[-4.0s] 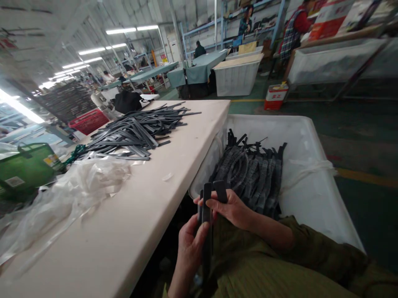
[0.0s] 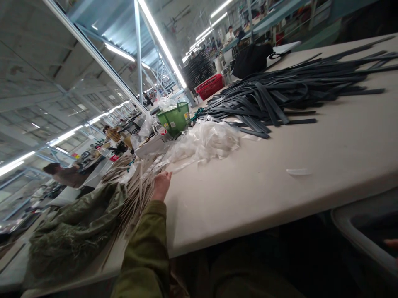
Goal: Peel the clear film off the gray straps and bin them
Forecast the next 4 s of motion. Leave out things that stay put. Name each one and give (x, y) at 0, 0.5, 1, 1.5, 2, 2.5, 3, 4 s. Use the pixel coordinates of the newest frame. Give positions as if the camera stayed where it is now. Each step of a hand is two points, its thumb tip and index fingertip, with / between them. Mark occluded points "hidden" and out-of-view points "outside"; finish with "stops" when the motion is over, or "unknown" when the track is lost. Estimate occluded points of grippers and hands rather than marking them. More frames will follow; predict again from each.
dark gray strap: hidden hidden (369, 238) (277, 220) (285, 206) (323, 264) (319, 266) (319, 271)
clear film sleeve: (175, 168) (186, 168) (242, 202) (267, 208) (271, 217) (264, 197) (269, 203) (241, 209)
left hand: (171, 175)/(170, 178) (184, 169)/(182, 170) (245, 217)/(240, 215) (289, 255)/(274, 240) (296, 255)/(294, 260) (280, 220)/(278, 223) (297, 237)/(294, 237) outside

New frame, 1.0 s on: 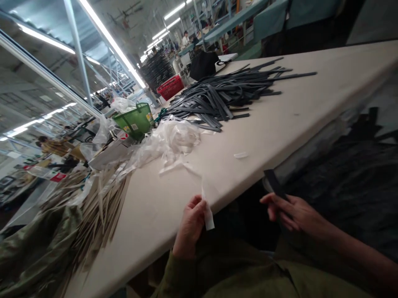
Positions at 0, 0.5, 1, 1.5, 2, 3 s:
dark gray strap: (277, 190) (228, 196) (231, 183) (256, 218) (254, 220) (255, 224)
clear film sleeve: (203, 189) (221, 189) (224, 195) (217, 180) (221, 184) (202, 195)
left hand: (205, 201)/(203, 201) (237, 221)/(229, 212) (241, 218)/(242, 223) (228, 195)/(229, 198) (239, 204)/(240, 205) (276, 237)/(279, 235)
right hand: (263, 195)/(256, 204) (224, 201)/(231, 207) (229, 190)/(233, 199) (251, 226)/(262, 248) (246, 225)/(257, 249) (288, 249)/(296, 262)

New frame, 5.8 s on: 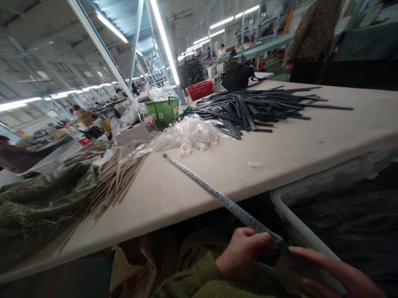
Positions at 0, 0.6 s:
dark gray strap: (235, 209) (245, 219)
clear film sleeve: (219, 197) (233, 208)
left hand: (272, 237)/(278, 239) (239, 211)/(244, 204)

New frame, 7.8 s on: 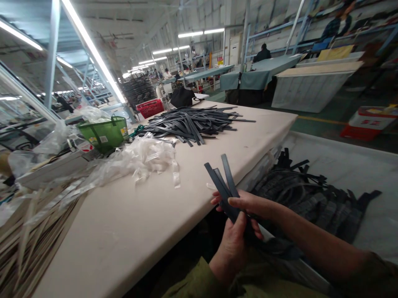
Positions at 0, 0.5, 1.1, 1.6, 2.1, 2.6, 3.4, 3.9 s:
bunch of gray straps: (239, 211) (234, 199) (233, 221) (240, 201) (218, 211) (204, 202) (216, 199) (240, 241)
clear film sleeve: (176, 175) (176, 175) (176, 175) (182, 182) (186, 208) (192, 218) (191, 214) (185, 196)
left hand: (235, 205)/(245, 213) (200, 210)/(209, 203) (173, 193)/(194, 191) (184, 194)/(185, 196) (195, 230)/(194, 224) (197, 235)/(190, 220) (200, 223)/(200, 226) (192, 210)/(194, 211)
right hand: (230, 200)/(216, 197) (220, 198)/(221, 204) (227, 229)/(231, 235) (233, 206)/(233, 214) (206, 210)/(205, 218) (194, 208)/(199, 210) (208, 204)/(211, 208) (242, 244)/(246, 254)

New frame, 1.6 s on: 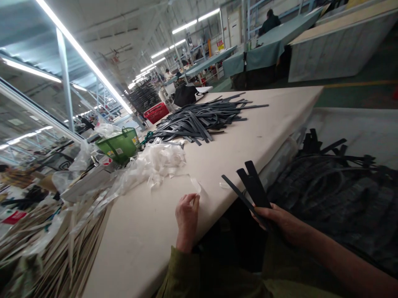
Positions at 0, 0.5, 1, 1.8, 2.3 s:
bunch of gray straps: (259, 200) (235, 213) (218, 204) (231, 201) (264, 247)
clear film sleeve: (194, 184) (201, 212) (207, 222) (205, 218) (198, 200)
left hand: (198, 196)/(199, 198) (213, 233)/(211, 227) (216, 239)/(207, 223) (217, 227)/(218, 230) (207, 213)/(209, 214)
right hand: (252, 206)/(254, 214) (221, 213)/(223, 220) (208, 211)/(215, 212) (222, 206)/(227, 210) (266, 250)/(273, 261)

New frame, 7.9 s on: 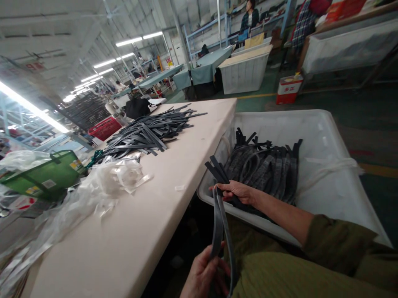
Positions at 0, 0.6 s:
clear film sleeve: (218, 222) (220, 207)
left hand: (219, 254)/(223, 245) (225, 216)/(223, 206)

